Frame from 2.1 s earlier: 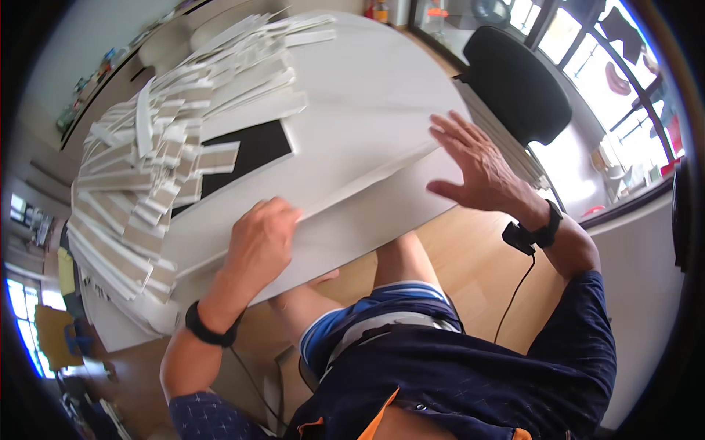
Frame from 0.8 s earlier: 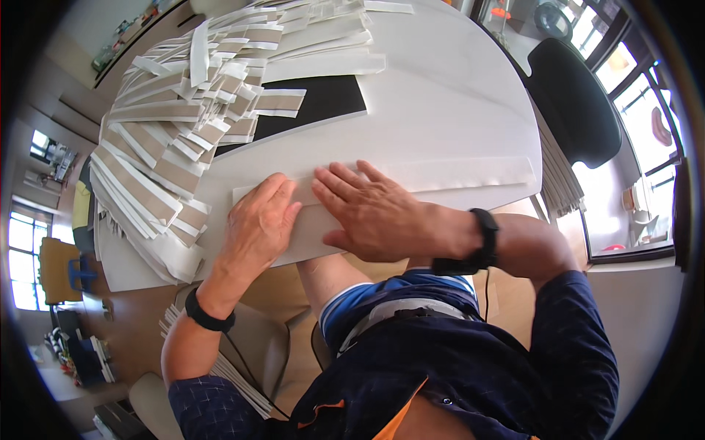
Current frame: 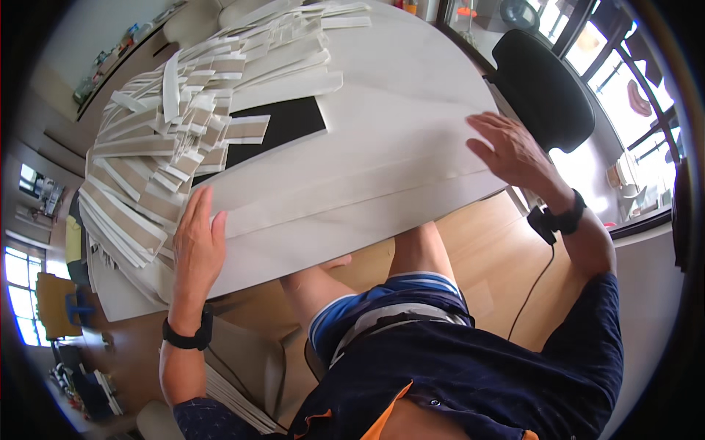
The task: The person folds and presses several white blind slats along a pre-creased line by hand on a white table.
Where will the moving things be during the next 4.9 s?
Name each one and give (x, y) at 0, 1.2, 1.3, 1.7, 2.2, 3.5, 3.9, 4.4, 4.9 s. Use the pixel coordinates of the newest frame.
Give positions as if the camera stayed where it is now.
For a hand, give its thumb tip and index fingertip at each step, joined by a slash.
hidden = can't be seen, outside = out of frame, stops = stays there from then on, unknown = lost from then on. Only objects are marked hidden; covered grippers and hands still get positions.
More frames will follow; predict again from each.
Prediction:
white and beige blind slat: (358, 189) (349, 199) (349, 198) (341, 188) (351, 196) (375, 220) (384, 216) (369, 218) (335, 227)
left hand: (218, 210)/(206, 190) (240, 250)/(241, 239) (239, 247)/(238, 237) (234, 227)/(232, 221) (230, 239)/(243, 216) (361, 254)/(357, 208) (348, 253)/(348, 208) (349, 249)/(347, 206) (258, 285)/(232, 249)
right hand: (470, 143)/(469, 124) (463, 170)/(465, 165) (463, 164)/(465, 159) (456, 149)/(456, 145) (463, 171)/(451, 155) (455, 231)/(457, 173) (432, 239)/(428, 185) (377, 275)/(356, 211) (462, 224)/(453, 171)

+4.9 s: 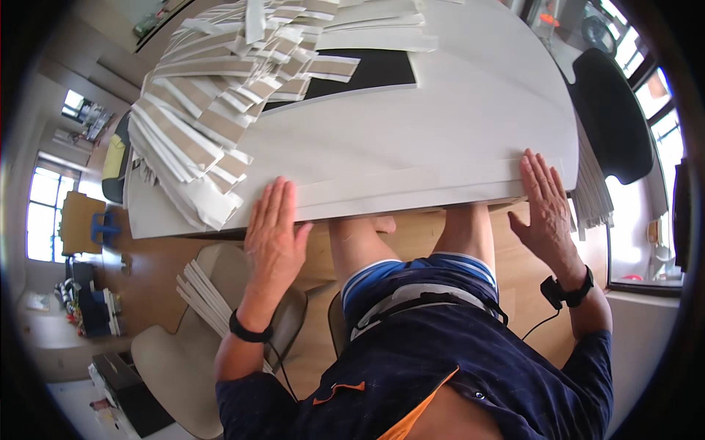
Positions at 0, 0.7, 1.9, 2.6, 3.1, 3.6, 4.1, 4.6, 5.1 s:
white and beige blind slat: (402, 180) (440, 175) (436, 134) (562, 144) hidden hidden hidden hidden hidden
white and beige blind slat: (256, 13) (256, 13) (256, 13) (256, 13) (256, 13) (256, 13) (256, 13) (253, 8) outside
left hand: (306, 224)/(290, 180) (293, 228)/(279, 180) (245, 149)/(255, 127) (182, 158)/(182, 143) (154, 181)/(154, 177) (172, 133)/(175, 141) (165, 134)/(166, 129) (160, 151)/(142, 145) (187, 119)/(177, 99)
right hand: (519, 214)/(524, 157) (531, 206)/(549, 151) (571, 176)/(570, 176) (586, 199)/(586, 199) (613, 151)/(613, 155) (409, 101)/(407, 101) (263, 117)/(272, 120) (275, 53)/(270, 37) outside

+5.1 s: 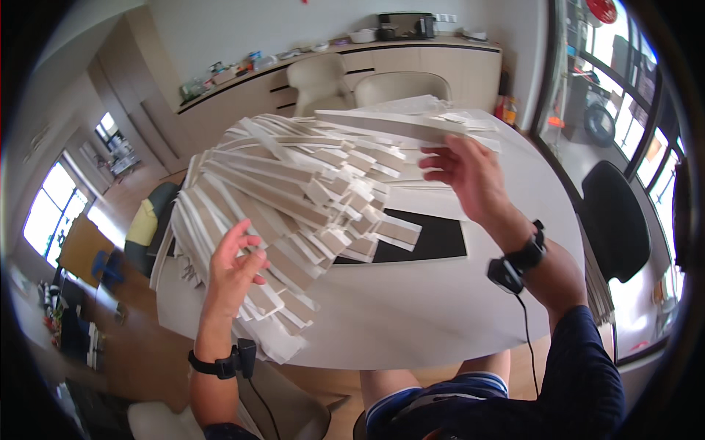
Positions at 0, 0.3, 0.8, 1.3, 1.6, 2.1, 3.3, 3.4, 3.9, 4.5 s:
white and beige blind slat: (391, 125) (461, 186) (505, 263) (479, 292) (485, 295) (487, 296) (484, 293) (461, 294) (452, 295) (457, 300)
left hand: (260, 252)/(245, 220) (379, 238)/(369, 202) (465, 247)/(458, 240) (457, 294)/(470, 271) (516, 296)/(525, 285) (516, 299)/(527, 285) (516, 299)/(528, 285) (513, 296)/(525, 281) (500, 294)/(498, 279) (499, 297)/(503, 285)
right hand: (450, 135)/(431, 139) (550, 232)/(537, 234) (567, 298)/(561, 303) (566, 288)/(563, 282) (553, 283)/(550, 281) (554, 286)/(554, 282) (564, 294)/(562, 283) (547, 281)/(543, 269) (543, 286)/(543, 273) (535, 289)/(530, 271)

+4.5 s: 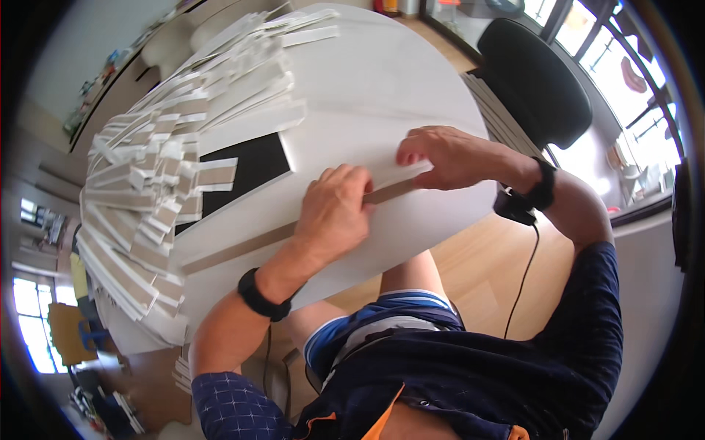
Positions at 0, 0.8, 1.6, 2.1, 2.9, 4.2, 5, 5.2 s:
white and beige blind slat: (305, 225) (313, 231) (310, 234) (339, 214) (333, 223) (335, 231) (310, 246) (309, 247)
left hand: (366, 204)/(364, 188) (363, 207)/(361, 203) (368, 228)/(369, 223) (364, 207)/(369, 204) (300, 236)/(302, 240) (269, 256)/(269, 260) (236, 287)/(227, 264) (221, 287)/(207, 263)
right hand: (417, 181)/(403, 160) (426, 185)/(429, 184) (423, 219)/(412, 201) (458, 209)/(453, 173) (418, 212)/(412, 194) (392, 233)/(381, 218) (368, 285)/(345, 225) (395, 276)/(380, 209)

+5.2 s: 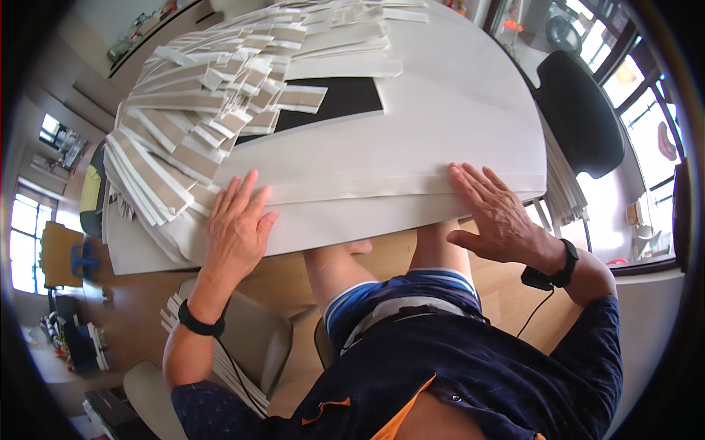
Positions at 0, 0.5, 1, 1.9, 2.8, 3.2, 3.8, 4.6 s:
white and beige blind slat: (380, 187) (413, 186) (424, 183) (419, 185) (410, 180) (399, 182) (408, 190) (421, 204)
left hand: (269, 213)/(261, 185) (313, 236)/(295, 182) (294, 188)/(298, 164) (284, 209)/(288, 200) (285, 197)/(288, 192) (284, 196)/(289, 188) (309, 239)/(284, 196) (343, 265)/(344, 210)
right hand: (449, 237)/(452, 167) (457, 232)/(468, 169) (522, 181)/(520, 168) (512, 182)/(513, 178) (509, 172)/(508, 166) (514, 171)/(512, 164) (502, 210)/(515, 168) (492, 233)/(499, 183)

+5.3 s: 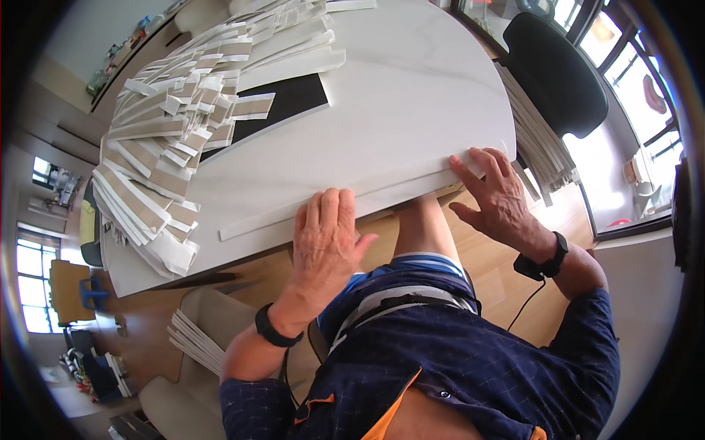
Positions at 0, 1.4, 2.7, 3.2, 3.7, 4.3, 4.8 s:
white and beige blind slat: (380, 185) (354, 192) (321, 197) (322, 169) (275, 176) (227, 355) hidden
left hand: (373, 234)/(368, 183) (269, 253)/(250, 214) (236, 266)/(239, 259) (241, 259)/(259, 265) (209, 291)/(211, 282) (268, 399)/(273, 404) (181, 338)/(177, 331)
right hand: (456, 208)/(453, 159) (455, 214)/(436, 154) (496, 210)/(492, 197) (443, 251)/(438, 240) (435, 250)/(427, 241) (421, 244)/(417, 233) (345, 155)/(333, 151)

